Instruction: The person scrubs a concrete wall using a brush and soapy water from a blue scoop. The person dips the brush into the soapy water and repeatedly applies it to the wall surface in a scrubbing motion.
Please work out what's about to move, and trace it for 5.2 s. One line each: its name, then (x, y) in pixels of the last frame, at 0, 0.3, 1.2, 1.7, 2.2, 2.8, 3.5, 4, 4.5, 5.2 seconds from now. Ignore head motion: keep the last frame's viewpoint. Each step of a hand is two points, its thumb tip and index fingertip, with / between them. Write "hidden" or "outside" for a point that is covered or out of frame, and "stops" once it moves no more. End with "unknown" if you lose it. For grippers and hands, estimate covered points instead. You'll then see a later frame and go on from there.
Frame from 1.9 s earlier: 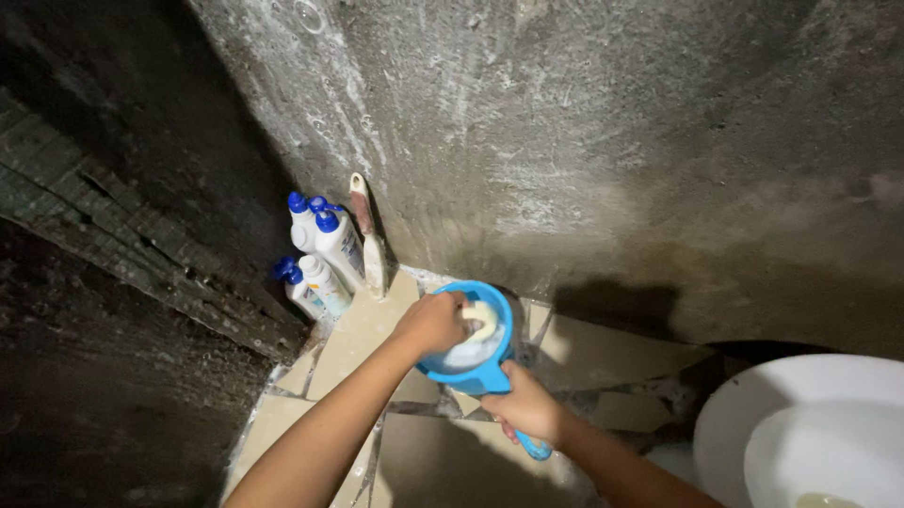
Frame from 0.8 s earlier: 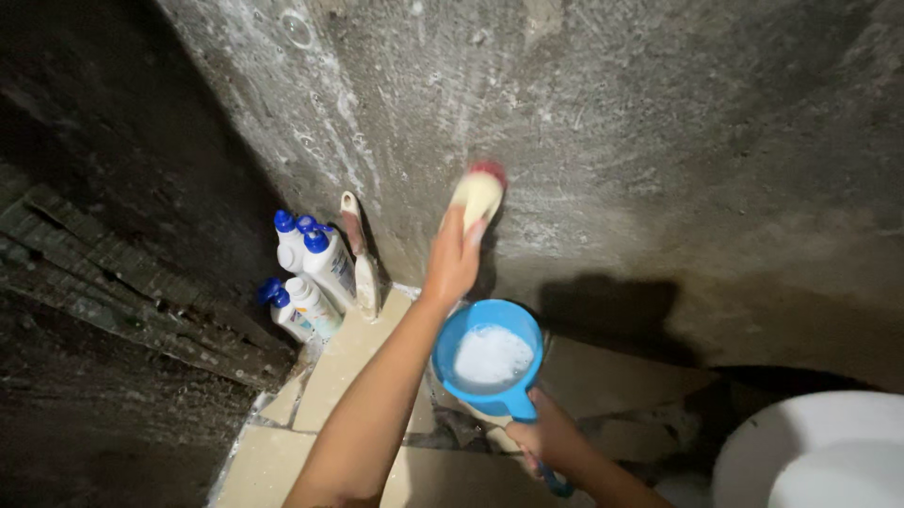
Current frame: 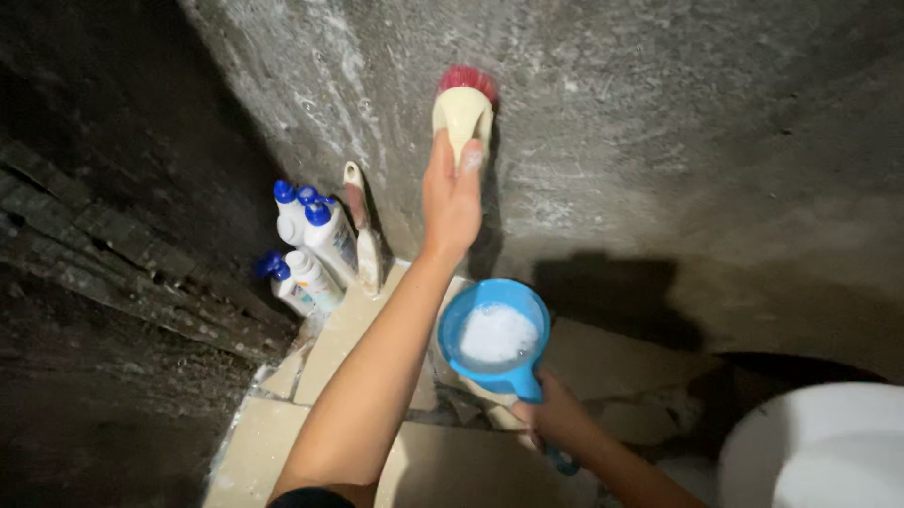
cream scrub brush with red bristles: (463, 113) (442, 206) (374, 205) (353, 233) (387, 267) (472, 345) (486, 264) (465, 269) (416, 265) (470, 284)
blue plastic scoop: (496, 337) (490, 340) (450, 340) (438, 333) (452, 327) (464, 341) (492, 362) (490, 374) (497, 375) (502, 365)
left hand: (468, 173)/(456, 153) (454, 212)/(439, 194) (374, 218)/(368, 206) (350, 239)/(356, 228) (383, 263)/(390, 259) (469, 357)/(469, 317) (486, 279)/(503, 273) (473, 295)/(486, 286) (442, 292)/(446, 289) (475, 306)/(476, 298)
right hand: (514, 404)/(524, 373) (510, 407)/(516, 379) (474, 398)/(495, 362) (459, 398)/(475, 369) (469, 393)/(486, 368) (491, 406)/(499, 374) (523, 421)/(526, 400) (526, 432)/(532, 410) (539, 435)/(545, 414) (538, 418)/(547, 399)

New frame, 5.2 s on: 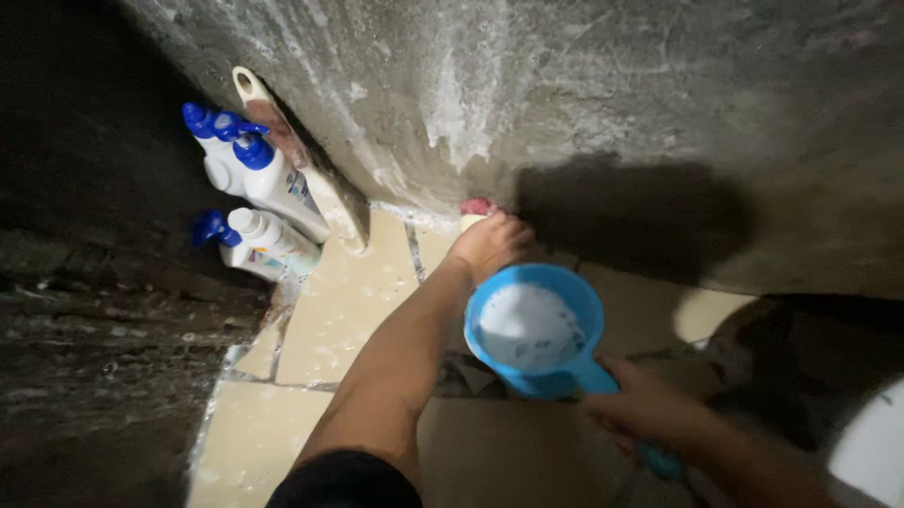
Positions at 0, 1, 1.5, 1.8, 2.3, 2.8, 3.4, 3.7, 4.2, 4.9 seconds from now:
cream scrub brush with red bristles: (487, 220) (624, 248) (593, 160) (577, 185) (606, 213) (623, 220) (593, 218) (456, 192) (559, 312) (428, 194)
blue plastic scoop: (534, 329) (589, 318) (580, 324) (574, 324) (576, 338) (598, 348) (582, 352) (574, 338) (552, 309) (533, 304)
left hand: (494, 248)/(494, 237) (592, 269)/(650, 232) (588, 191)/(632, 184) (567, 219)/(600, 211) (610, 254)/(640, 243) (627, 275)/(653, 265) (589, 259)/(613, 249) (472, 234)/(498, 221) (544, 316)/(576, 302) (460, 188)/(391, 138)
right hand: (587, 403)/(595, 371) (626, 397)/(628, 372) (624, 418)/(616, 387) (622, 419)/(612, 392) (603, 424)/(603, 398) (608, 431)/(607, 404) (608, 432)/(607, 405) (612, 421)/(617, 404) (586, 396)/(592, 360) (567, 377)/(577, 352)

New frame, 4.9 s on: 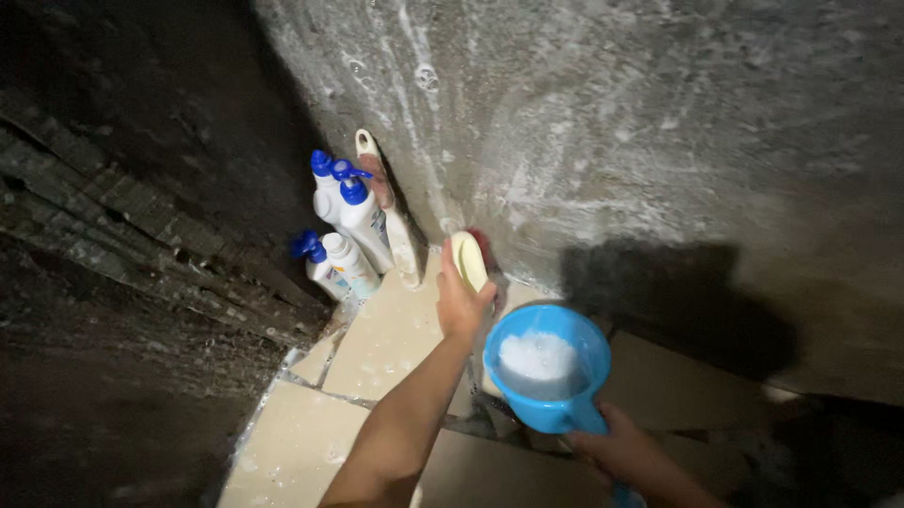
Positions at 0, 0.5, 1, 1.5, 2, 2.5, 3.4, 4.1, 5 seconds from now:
cream scrub brush with red bristles: (470, 262) (462, 276) (447, 258) (460, 227) (558, 368) (637, 161) (614, 165) (875, 68) (849, 276)
blue plastic scoop: (547, 365) (537, 365) (535, 370) (539, 373) (561, 359) (593, 354) (605, 358) (620, 340) (772, 318)
left hand: (497, 261)/(447, 216) (462, 258)/(421, 261) (431, 243)/(446, 246) (460, 223)/(436, 232) (541, 396)/(557, 336) (602, 234)/(625, 151) (583, 232)/(594, 164) (740, 177)/(886, 37) (757, 300)/(861, 241)
right hand: (572, 436)/(583, 415) (564, 436)/(574, 419) (564, 442)/(580, 423) (570, 445)/(576, 416) (579, 442)/(590, 405) (612, 448)/(620, 410) (634, 450)/(640, 418) (666, 447)/(660, 403) (873, 464)/(841, 418)

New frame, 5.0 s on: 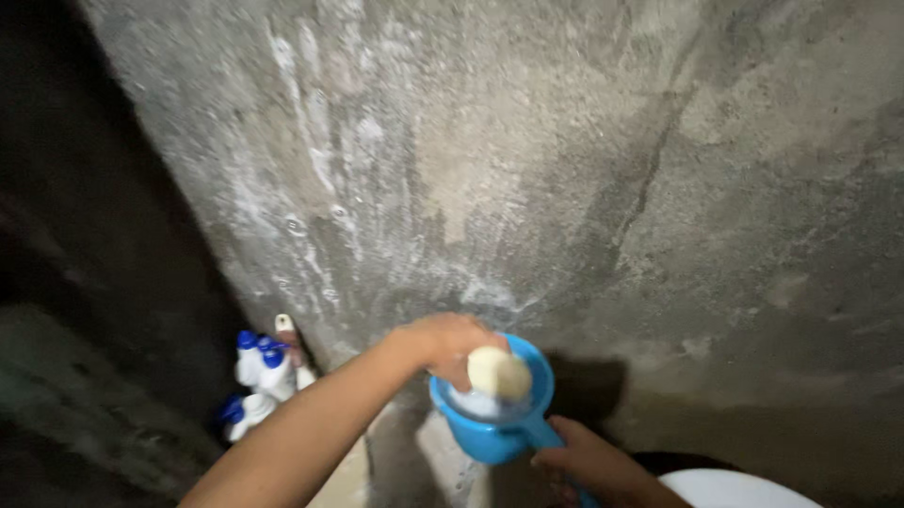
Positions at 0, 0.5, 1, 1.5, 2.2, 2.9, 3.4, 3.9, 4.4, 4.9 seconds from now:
cream scrub brush with red bristles: (493, 371) (542, 236) (606, 183) (634, 193) (565, 339) (542, 388) (574, 240) (584, 188) (601, 223) (616, 274)
blue plastic scoop: (493, 399) (482, 416) (504, 412) (518, 421) (556, 425) (552, 413) (560, 408) (552, 435) (552, 432) (553, 440)
left hand: (459, 386)/(498, 356) (498, 282)/(540, 217) (546, 223)/(599, 186) (569, 244)/(628, 201) (531, 364)/(580, 325) (506, 396)/(536, 361) (526, 273)/(576, 212) (544, 247)/(574, 177) (556, 270)/(600, 224) (569, 290)/(630, 258)
right hand: (535, 465)/(535, 450) (545, 492)/(535, 453) (559, 484)/(554, 456) outside/(552, 479) outside/(588, 499) outside/(592, 507) outside/(600, 499) outside outside outside

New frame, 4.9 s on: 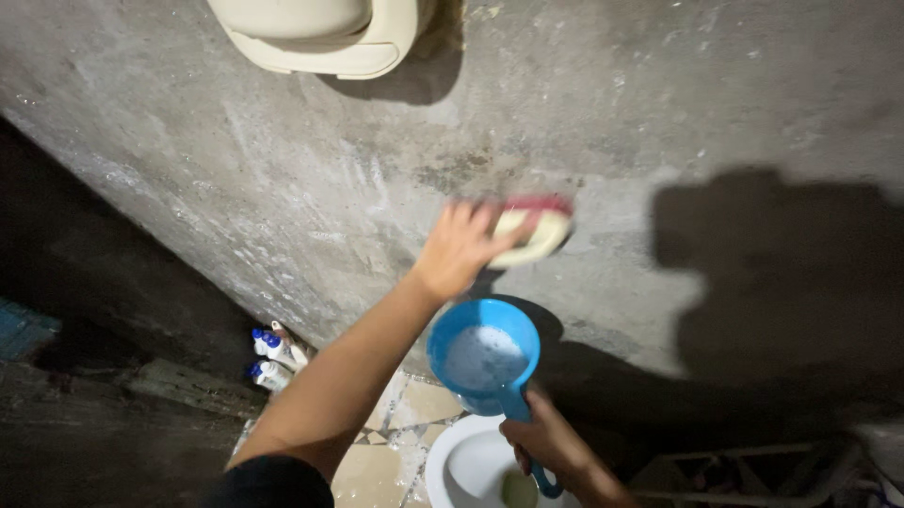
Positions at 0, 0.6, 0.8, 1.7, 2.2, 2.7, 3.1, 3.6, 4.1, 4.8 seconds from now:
cream scrub brush with red bristles: (525, 231) (508, 283) (497, 350) (567, 244) (608, 261) (591, 304) (578, 357) (625, 266) (667, 294) (741, 263)
blue plastic scoop: (484, 354) (511, 351) (518, 349) (534, 350) (543, 360) (585, 363) (596, 351) (606, 347) (605, 361) (609, 388)
left hand: (488, 242)/(534, 219) (483, 298)/(516, 269) (499, 363)/(507, 333) (532, 248)/(585, 240) (571, 262)/(634, 242) (566, 314)/(595, 292) (556, 365)/(576, 344) (608, 262)/(656, 252) (634, 289)/(695, 278) (689, 289)/(740, 262)
right hand: (502, 428)/(508, 413) (521, 417)/(525, 412) (522, 422)/(526, 408) (548, 428)/(550, 419) (552, 437)/(558, 427) (583, 428)/(590, 424) (605, 433)/(610, 421) (620, 424)/(623, 410) (621, 435)/(627, 426) (644, 465)/(642, 453)

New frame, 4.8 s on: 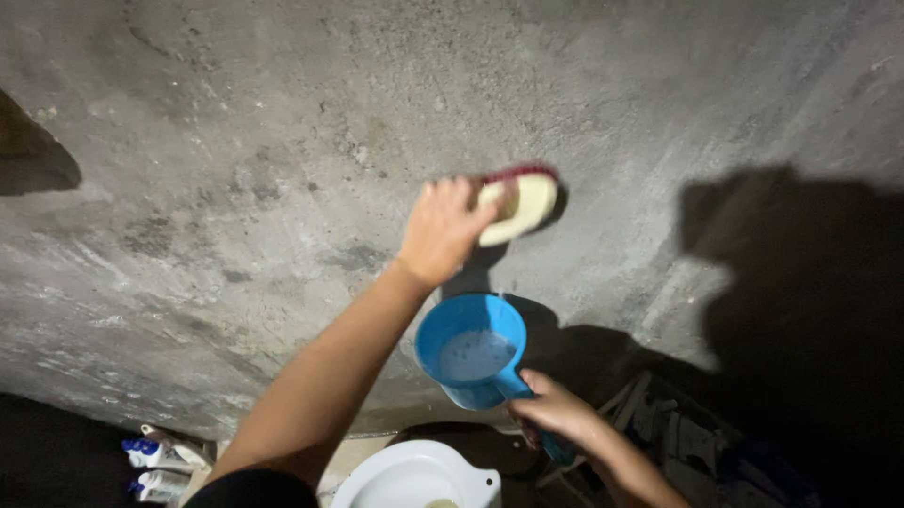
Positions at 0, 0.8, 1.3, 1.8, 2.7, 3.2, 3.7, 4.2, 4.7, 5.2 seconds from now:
cream scrub brush with red bristles: (513, 205) (498, 308) (552, 238) (622, 239) (605, 207) (556, 233) (560, 223) (488, 354) (553, 263) (575, 263)
blue plastic scoop: (470, 349) (524, 315) (542, 321) (552, 333) (544, 336) (530, 344) (505, 353) (488, 347) (500, 358) (539, 379)
left hand: (485, 237)/(509, 203) (499, 333)/(517, 318) (536, 242)/(577, 228) (612, 253)/(648, 239) (560, 239)/(610, 197) (525, 247)/(566, 225) (528, 246)/(560, 224) (473, 363)/(500, 337) (541, 279)/(572, 270) (585, 287)/(600, 278)
right hand: (510, 406)/(509, 396) (551, 387)/(551, 371) (558, 386)/(559, 373) (556, 389)/(558, 384) (554, 397)/(555, 393) (545, 406)/(547, 390) (523, 415)/(526, 397) (511, 422)/(512, 397) (522, 422)/(520, 403) (550, 441)/(548, 421)

